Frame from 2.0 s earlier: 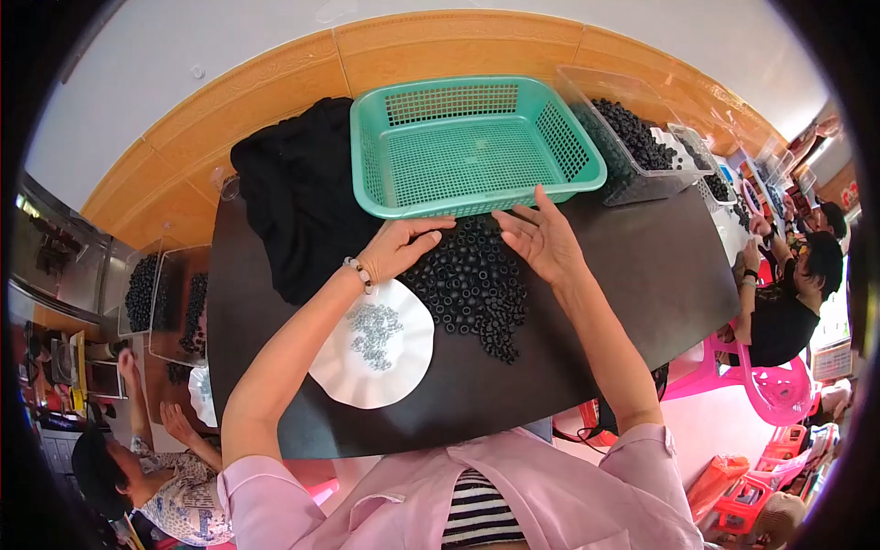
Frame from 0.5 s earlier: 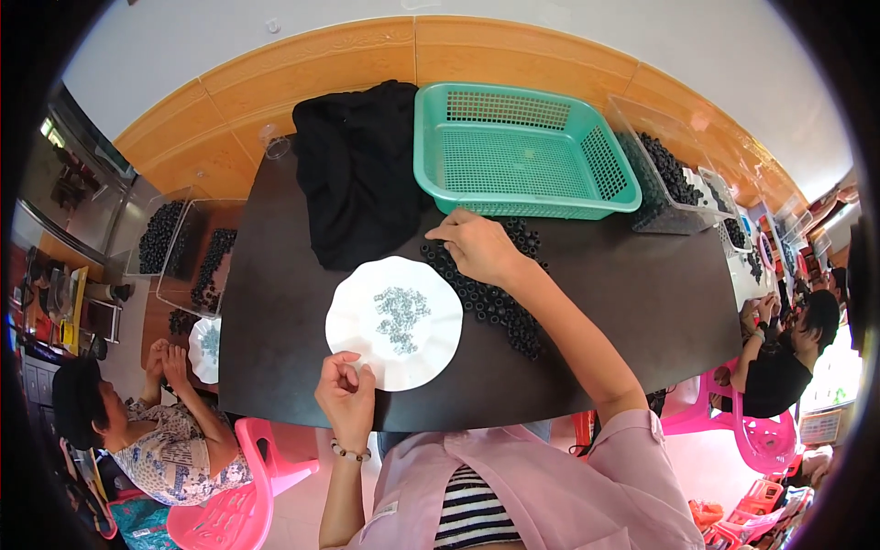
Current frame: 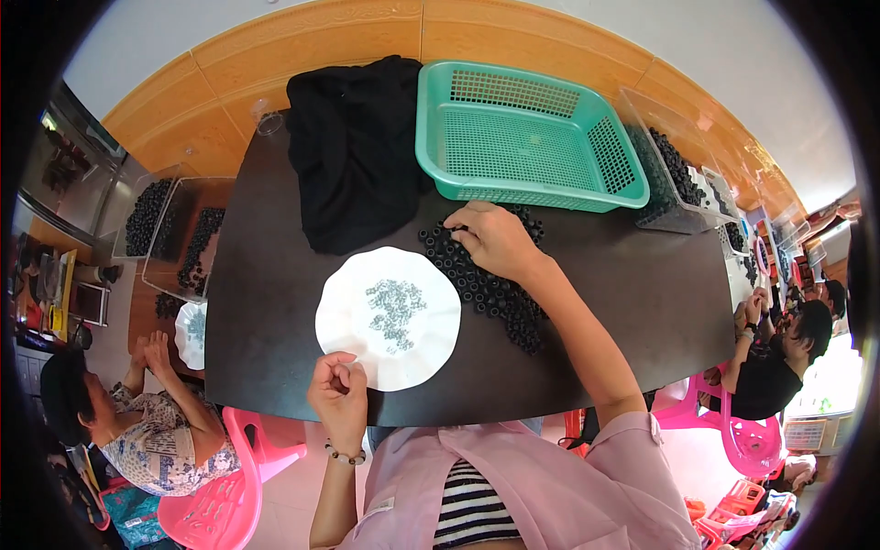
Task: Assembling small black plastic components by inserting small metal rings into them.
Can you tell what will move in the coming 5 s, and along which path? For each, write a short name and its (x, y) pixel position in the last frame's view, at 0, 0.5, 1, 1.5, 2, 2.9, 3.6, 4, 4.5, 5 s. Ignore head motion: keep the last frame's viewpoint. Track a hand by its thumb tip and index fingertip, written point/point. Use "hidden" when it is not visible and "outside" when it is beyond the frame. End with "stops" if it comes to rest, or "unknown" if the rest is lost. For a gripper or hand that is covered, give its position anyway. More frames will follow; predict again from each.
black plastic barrel piece: (455, 228) (479, 291) (469, 354) (458, 364) (459, 380) (391, 385) (392, 384) (395, 385) (410, 388) (414, 393)
small metal ring: hidden hidden hidden hidden hidden hidden hidden (410, 337) (410, 392) (408, 391)
left hand: (358, 365)/(355, 362) (351, 361)/(345, 349) (445, 354)/(466, 349) (440, 357)/(469, 351) (441, 374)/(464, 368) (377, 385)/(399, 383) (379, 384)/(402, 382) (380, 387)/(403, 384) (398, 391)/(415, 380) (423, 406)/(439, 394)
right hand: (461, 235)/(453, 225) (484, 299)/(478, 281) (476, 365)/(476, 343) (467, 386)/(469, 350) (467, 389)/(457, 371) (427, 322)/(417, 316) (418, 325)/(413, 317) (425, 342)/(419, 335) (427, 393)/(419, 384) (435, 405)/(418, 388)

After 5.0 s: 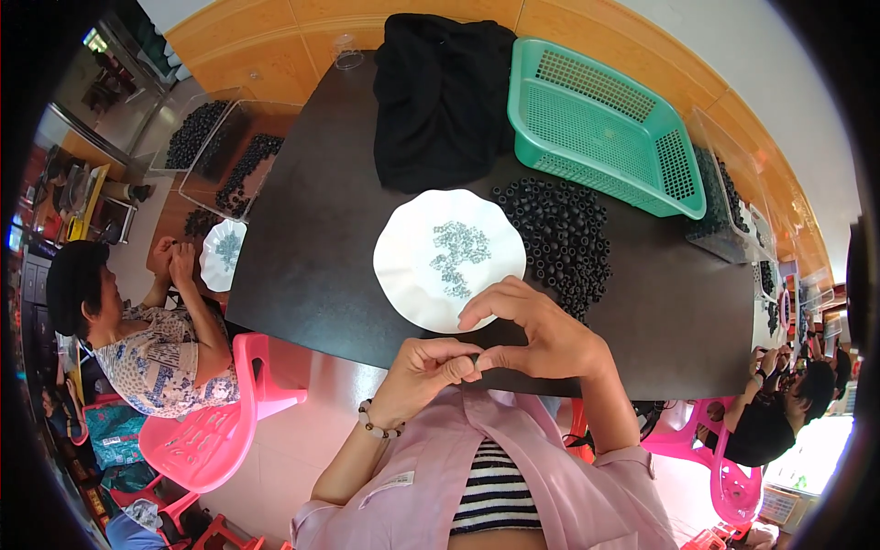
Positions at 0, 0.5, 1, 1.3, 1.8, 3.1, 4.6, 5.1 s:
black plastic barrel piece: (461, 343) (465, 349) (451, 339) (455, 337) (472, 332) (496, 346) (514, 313) (512, 321)
small metal ring: (458, 339) (454, 339) (451, 339) (455, 337) (472, 332) (496, 346) (514, 313) (513, 321)
small black plastic insert: hidden hidden hidden hidden hidden hidden (588, 288) (535, 322)
left hand: (469, 357)/(484, 350) (448, 341)/(463, 354) (442, 335)/(456, 345) (443, 331)/(460, 340) (460, 325)/(475, 336) (486, 338)/(499, 350) (501, 307)/(517, 317) (494, 316)/(513, 324)
right hand: (484, 357)/(473, 336) (480, 353)/(473, 342) (570, 429)/(537, 431) (655, 529)/outside (673, 490)/outside (620, 282)/(617, 275) (597, 289)/(586, 280) (536, 330)/(538, 314)

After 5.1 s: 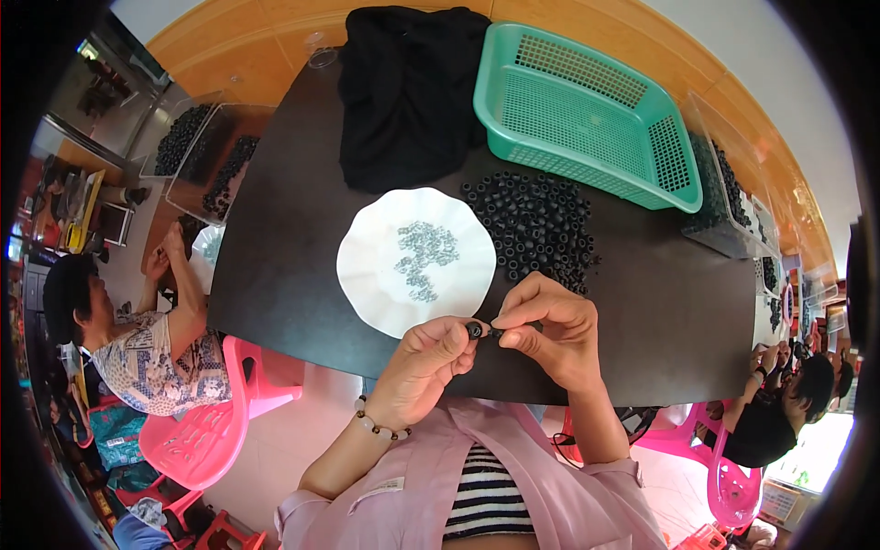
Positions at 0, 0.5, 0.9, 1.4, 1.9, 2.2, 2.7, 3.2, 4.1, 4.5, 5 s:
black plastic barrel piece: (474, 330) (463, 335) (459, 336) (458, 345) (464, 356) (462, 359) (461, 358) (461, 365) (462, 355) (462, 352) (466, 363)
small black plastic insert: (496, 333) (477, 338) (472, 341) (469, 346) (471, 359) (470, 362) (467, 363) (462, 366) (466, 358) (466, 354) (466, 363)
left hand: (454, 326)/(477, 333) (443, 328)/(454, 350) (440, 329)/(451, 354) (450, 347)/(462, 352) (445, 357)/(465, 355) (443, 360)/(464, 358) (446, 363)/(461, 359) (447, 371)/(459, 359) (448, 359)/(460, 354) (448, 357)/(460, 357) (455, 368)/(465, 359)
right hand: (498, 342)/(500, 324) (481, 350)/(484, 330) (475, 352)/(478, 335) (474, 359)/(470, 335) (473, 374)/(439, 348) (470, 376)/(442, 347) (478, 370)/(440, 350) (476, 370)/(441, 356) (487, 358)/(437, 338) (495, 348)/(440, 332) (477, 366)/(451, 350)

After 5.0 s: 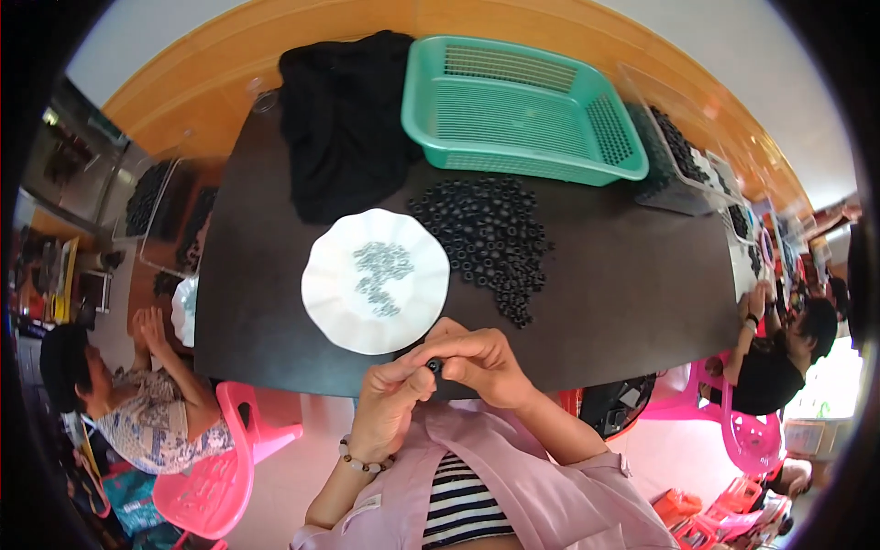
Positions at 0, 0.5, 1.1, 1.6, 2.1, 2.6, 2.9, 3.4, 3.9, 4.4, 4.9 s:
black plastic barrel piece: (435, 366) (433, 344) hidden hidden hidden hidden hidden hidden hidden hidden hidden
small black plastic insert: (435, 366) (433, 344) hidden hidden hidden hidden hidden hidden hidden hidden hidden
black plastic barrel piece: hidden hidden hidden hidden hidden hidden hidden hidden (436, 370) (412, 377) (397, 370)
left hand: (425, 372)/(435, 362) (421, 346)/(439, 345) (431, 346)/(449, 349) (427, 345)/(444, 346) (431, 349)/(447, 352) (441, 351)/(460, 353) (458, 343)/(476, 339) (444, 373)/(460, 378) (426, 365)/(445, 374) (399, 371)/(420, 378) (381, 367)/(407, 370)
right hand: (443, 366)/(416, 355) (437, 372)/(422, 338) (529, 300)/(530, 274) (696, 157)/(704, 154) (562, 230)/(563, 214) (512, 236)/(504, 226) (513, 235)/(512, 224) (468, 383)/(459, 367) (541, 299)/(543, 288) (427, 311)/(421, 304) (390, 315)/(388, 307)

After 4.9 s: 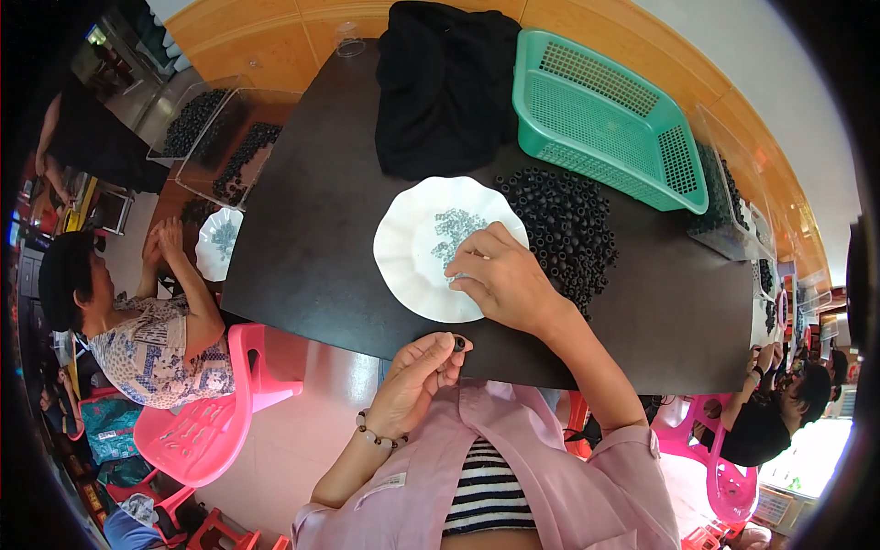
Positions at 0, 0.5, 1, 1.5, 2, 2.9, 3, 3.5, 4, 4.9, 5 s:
black plastic barrel piece: (459, 342) (452, 332) (489, 338) (503, 341) (512, 340) (530, 339) (530, 339) (527, 346) (529, 350) (532, 358) (532, 357)
small metal ring: (450, 280) (454, 282) (495, 338) (503, 341) (512, 340) (531, 340) (531, 340) hidden hidden hidden hidden
small black plastic insert: hidden hidden hidden hidden (593, 291) (564, 335) (560, 338) (543, 348) (540, 350) (538, 359) (538, 359)
left hand: (445, 336)/(468, 344) (439, 330)/(460, 338) (479, 335)/(495, 344) (494, 334)/(507, 340) unknown
right hand: (461, 285)/(460, 277) (467, 290)/(467, 283) (501, 346)/(499, 332) (567, 315)/(563, 299) (601, 299)/(603, 290) (563, 343)/(568, 324) (555, 348)/(564, 326) (555, 350)/(560, 313) (553, 354)/(551, 317) (538, 379)/(521, 347) (538, 379)/(520, 346)

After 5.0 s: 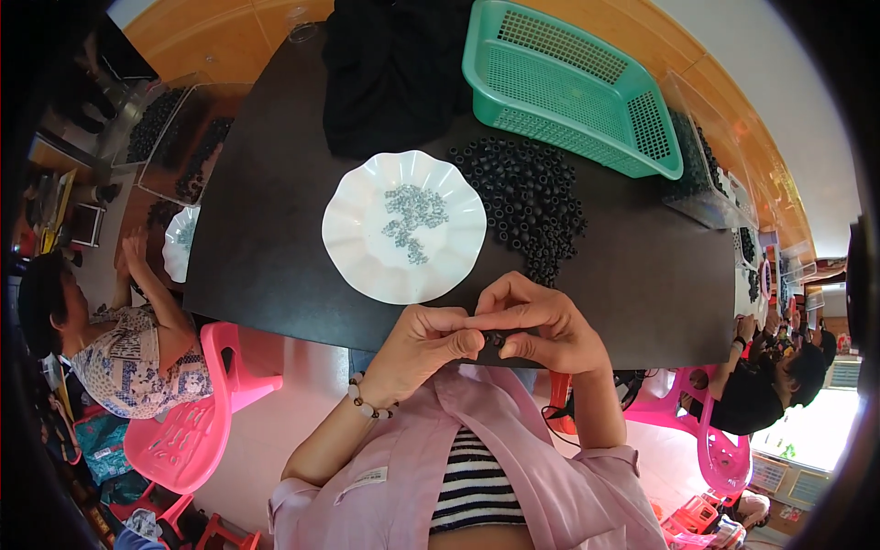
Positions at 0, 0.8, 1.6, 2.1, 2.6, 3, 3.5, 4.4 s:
small black plastic insert: (499, 338) (489, 346) (492, 354) (485, 350) (488, 344) (482, 328) (487, 327) hidden
left hand: (480, 335)/(491, 338) (472, 341)/(483, 349) (477, 352)/(491, 353) (473, 349)/(483, 353) (474, 346)/(486, 348) (469, 334)/(484, 325) (476, 330)/(491, 320) (457, 305)/(477, 306)
right hand: (500, 360)/(477, 325) (495, 356)/(470, 327) (488, 365)/(474, 337) (481, 360)/(470, 335) (482, 355)/(471, 331) (494, 365)/(483, 293) (485, 349)/(494, 311) (583, 264)/(590, 246)

